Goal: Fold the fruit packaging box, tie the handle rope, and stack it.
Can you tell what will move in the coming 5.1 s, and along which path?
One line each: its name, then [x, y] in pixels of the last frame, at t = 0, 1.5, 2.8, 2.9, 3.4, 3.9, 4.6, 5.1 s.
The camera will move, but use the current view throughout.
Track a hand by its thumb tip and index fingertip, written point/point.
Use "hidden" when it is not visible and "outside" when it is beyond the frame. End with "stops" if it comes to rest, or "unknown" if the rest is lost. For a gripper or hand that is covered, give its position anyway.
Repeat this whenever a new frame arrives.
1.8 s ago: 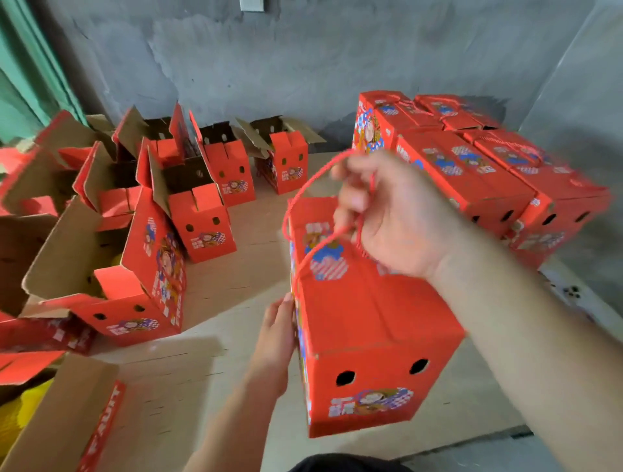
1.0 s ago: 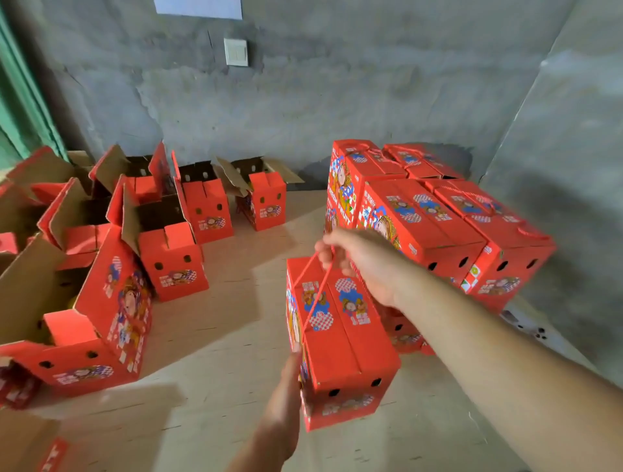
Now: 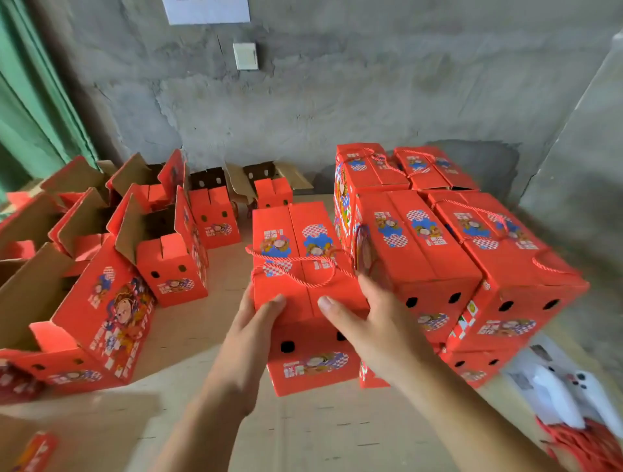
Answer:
red fruit box with rope handles: [307, 292] [432, 189] stops
red fruit box with rope handles: [83, 321] [83, 321] [75, 319] [75, 319] [104, 337] [263, 392] [278, 400] [278, 404]
left hand: [283, 295]/[283, 271] [311, 277]/[321, 261] [19, 348]/[23, 324] [13, 343]/[19, 338] [77, 372]/[80, 365] [315, 444]/[326, 431] [182, 394]/[215, 393] [164, 427]/[205, 424]
right hand: [324, 299]/[341, 268] [308, 294]/[322, 247] [75, 338]/[89, 314] [83, 332]/[89, 316] [141, 344]/[131, 348] [355, 369]/[334, 352] [346, 417]/[333, 370] [336, 377]/[333, 375]

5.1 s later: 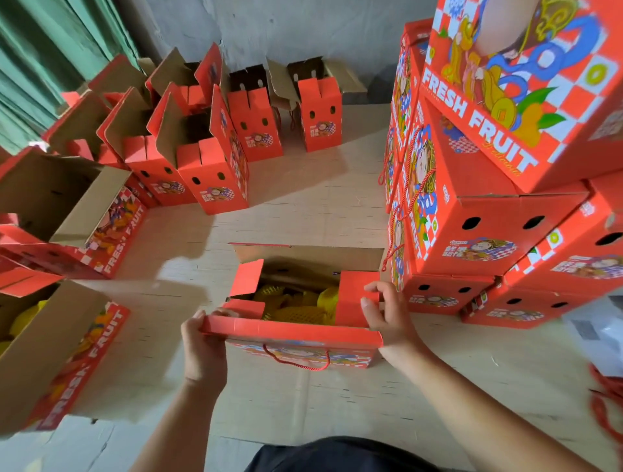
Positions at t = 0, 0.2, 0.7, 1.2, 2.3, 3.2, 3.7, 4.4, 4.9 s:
red fruit box with rope handles: [307, 311] [302, 309] [288, 307] [276, 309] [274, 315] [254, 322] [251, 306] [279, 312] [282, 311]
left hand: [200, 313]/[236, 317] [202, 301]/[219, 311] [254, 291]/[248, 299] [255, 285]/[252, 296] [276, 291]/[270, 262] [236, 281]/[243, 274] [281, 326]/[295, 315] [272, 334]/[262, 294] [264, 304]/[265, 270]
right hand: [366, 294]/[364, 292] [351, 303]/[357, 290] [343, 313]/[358, 292] [346, 308]/[357, 299] [339, 305]/[347, 277] [352, 312]/[367, 301] [336, 278]/[382, 245] [389, 323]/[408, 266] [298, 284]/[309, 248]

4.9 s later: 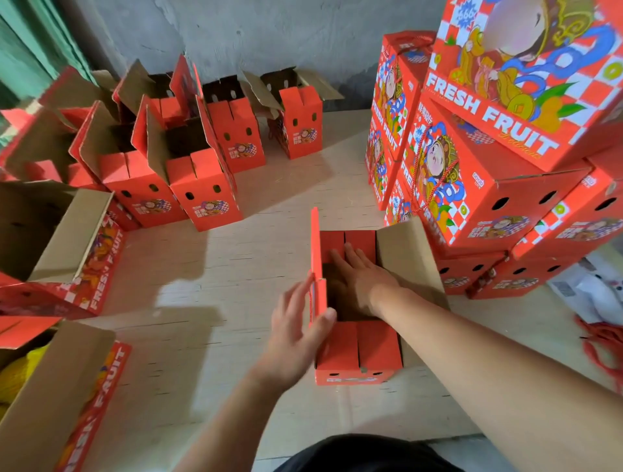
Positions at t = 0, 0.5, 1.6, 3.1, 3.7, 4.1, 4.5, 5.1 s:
red fruit box with rope handles: [355, 307] [360, 303] [360, 307] [350, 324] [353, 325] [357, 327] [361, 329] [356, 332]
left hand: [329, 304]/[312, 273] [357, 332]/[350, 279] [314, 325]/[347, 281] [329, 278]/[321, 252] [323, 272]/[303, 244] [329, 355]/[343, 299] [333, 376]/[340, 321] [327, 315]/[317, 312]
right hand: [331, 285]/[333, 249] [416, 302]/[426, 280] [388, 301]/[380, 299] [377, 329]/[386, 286] [390, 315]/[392, 287] [401, 302]/[406, 284] [370, 366]/[387, 331] [388, 336]/[396, 341]

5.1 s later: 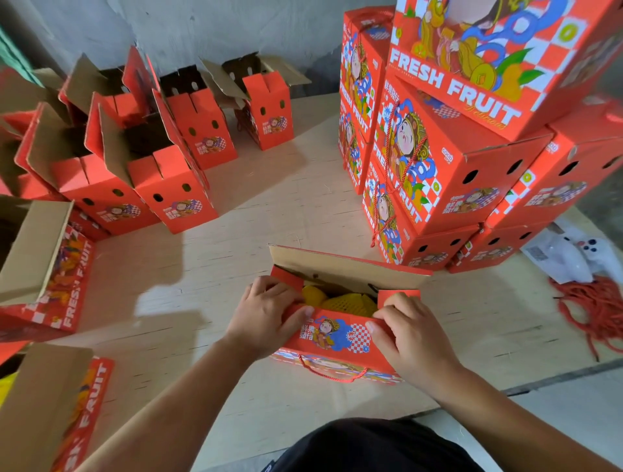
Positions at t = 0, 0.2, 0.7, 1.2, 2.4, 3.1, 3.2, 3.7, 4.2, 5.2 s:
red fruit box with rope handles: [341, 319] [340, 319] [342, 322] [339, 323] [341, 322] [326, 307] [327, 307] [326, 306] [326, 308] [324, 322]
left hand: [310, 306]/[301, 304] [309, 306]/[295, 304] [309, 302]/[299, 295] [313, 295]/[292, 256] [321, 354]/[313, 305] [317, 315]/[301, 288] [311, 307]/[295, 286] [281, 283]/[259, 278] [286, 293]/[285, 291] [336, 276]/[340, 262]
right hand: [372, 320]/[381, 323] [370, 321]/[380, 323] [367, 301]/[386, 290] [357, 303]/[367, 277] [360, 293]/[356, 266] [348, 320]/[345, 310] [353, 313]/[346, 310] [351, 294]/[347, 279] [339, 312]/[322, 293] [326, 269]/[299, 274]

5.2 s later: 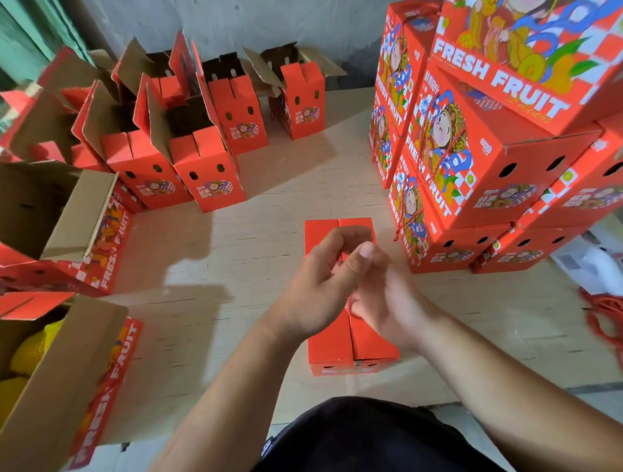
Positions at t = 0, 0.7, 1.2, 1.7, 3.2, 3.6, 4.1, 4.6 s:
red fruit box with rope handles: [346, 302] [359, 285] [357, 265] [353, 272] [362, 153] stops
red fruit box with rope handles: [296, 91] [296, 91] [296, 91] [296, 91] [296, 91] [296, 91] [297, 92] [280, 130]
left hand: [367, 250]/[370, 240] [309, 292]/[331, 301] [309, 276]/[315, 280] [385, 320]/[336, 267] [300, 178]/[304, 163] [303, 107]/[313, 87] [291, 105]/[296, 102] [273, 143]/[275, 146]
right hand: [355, 247]/[328, 250] [331, 154]/[311, 162] [358, 134]/[342, 142] [378, 360]/[393, 275] [319, 200]/[313, 187] [331, 215]/[319, 190] [331, 221]/[320, 193] [324, 207]/[331, 189]

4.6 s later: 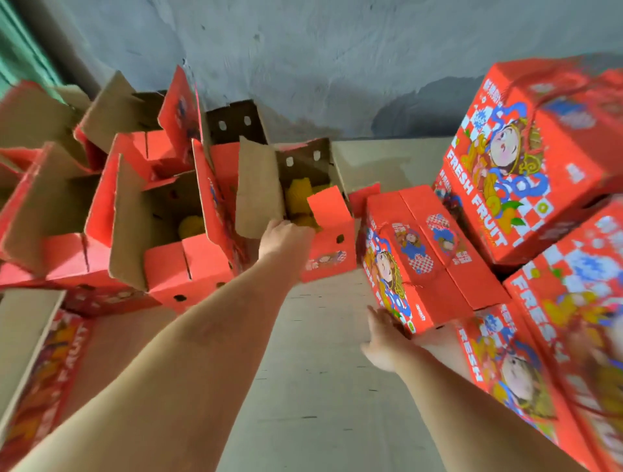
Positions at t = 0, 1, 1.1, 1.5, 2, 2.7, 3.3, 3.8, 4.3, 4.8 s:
red fruit box with rope handles: [307, 212] outside outside outside outside outside outside outside outside outside
left hand: [298, 245]/[301, 247] outside outside outside outside outside outside outside outside outside
right hand: [367, 340]/[374, 305] outside outside outside outside outside outside outside outside outside

